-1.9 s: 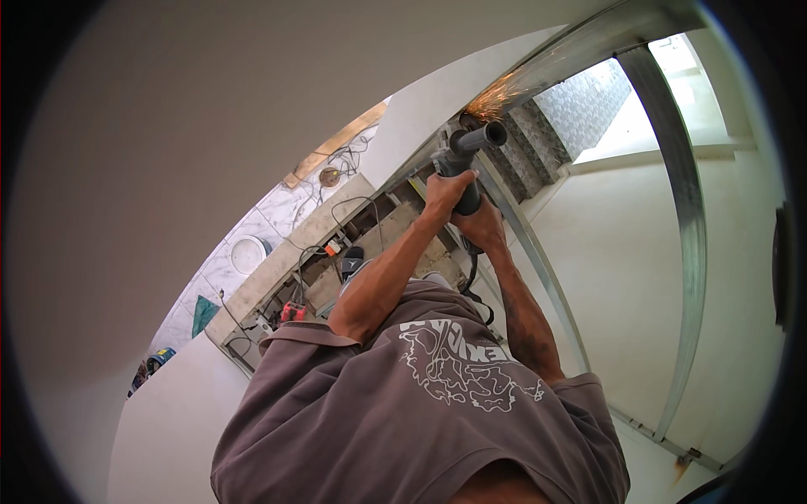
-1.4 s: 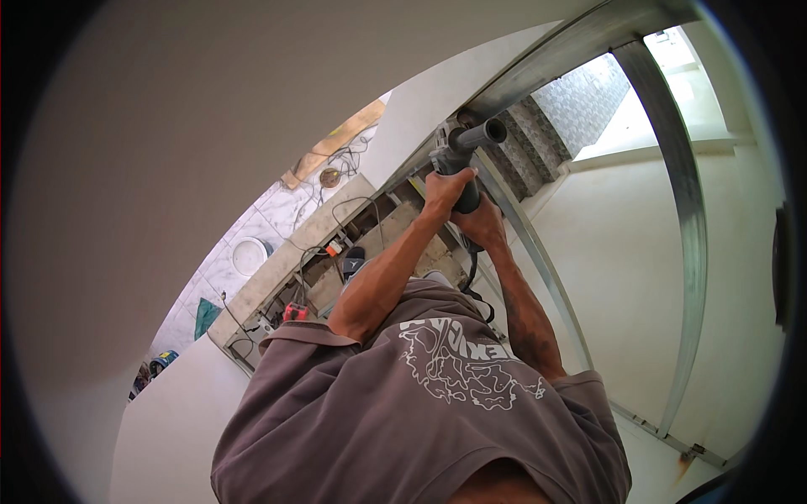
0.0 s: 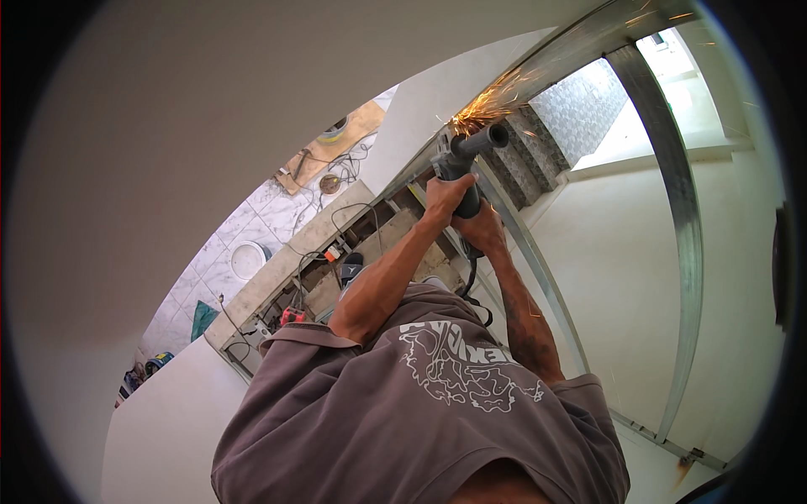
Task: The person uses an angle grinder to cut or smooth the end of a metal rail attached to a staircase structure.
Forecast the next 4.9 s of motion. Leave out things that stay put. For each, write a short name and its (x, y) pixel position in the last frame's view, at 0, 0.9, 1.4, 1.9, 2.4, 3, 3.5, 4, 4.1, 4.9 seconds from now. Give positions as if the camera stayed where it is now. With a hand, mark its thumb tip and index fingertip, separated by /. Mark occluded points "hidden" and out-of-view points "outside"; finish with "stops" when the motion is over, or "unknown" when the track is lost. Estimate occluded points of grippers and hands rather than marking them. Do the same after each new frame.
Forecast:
grey angle grinder with side handle: (455, 165) (455, 162) (458, 178) (459, 180) (455, 178) (442, 173) (430, 172) (428, 168) (429, 167) (436, 170)
left hand: (475, 173)/(467, 174) (473, 171)/(465, 172) (479, 186)/(472, 186) (481, 189)/(472, 190) (476, 187)/(465, 187) (466, 187)/(454, 182) (447, 189)/(439, 182) (445, 184)/(439, 178) (445, 184)/(439, 177) (453, 183)/(444, 177)
right hand: (447, 214)/(468, 199) (445, 213)/(464, 199) (449, 228)/(469, 216) (456, 231)/(472, 214) (451, 230)/(466, 211) (432, 224)/(448, 209) (408, 218)/(430, 211) (404, 213)/(427, 209) (404, 213)/(426, 209) (417, 218)/(438, 208)

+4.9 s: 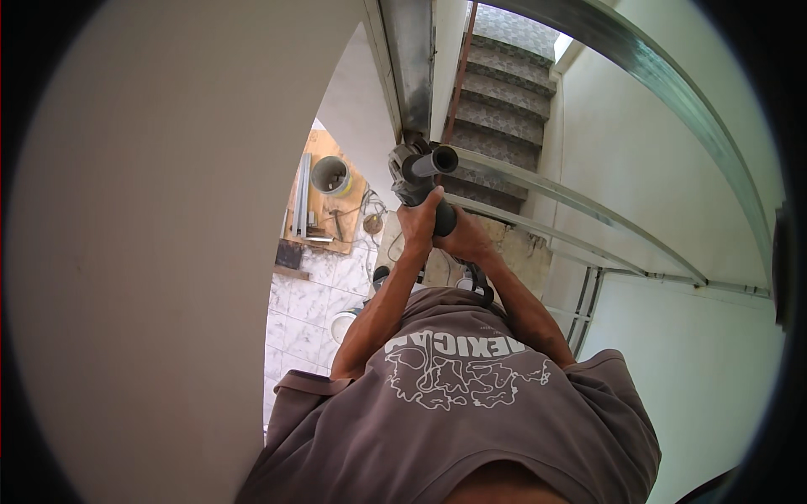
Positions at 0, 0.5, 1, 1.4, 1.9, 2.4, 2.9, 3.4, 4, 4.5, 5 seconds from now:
left hand: (438, 186)/(431, 184) (445, 181)/(437, 180) (447, 179)/(439, 178) (446, 178)/(441, 178) stops
right hand: (432, 236)/(446, 212) (442, 234)/(455, 207) (446, 233)/(458, 206) stops

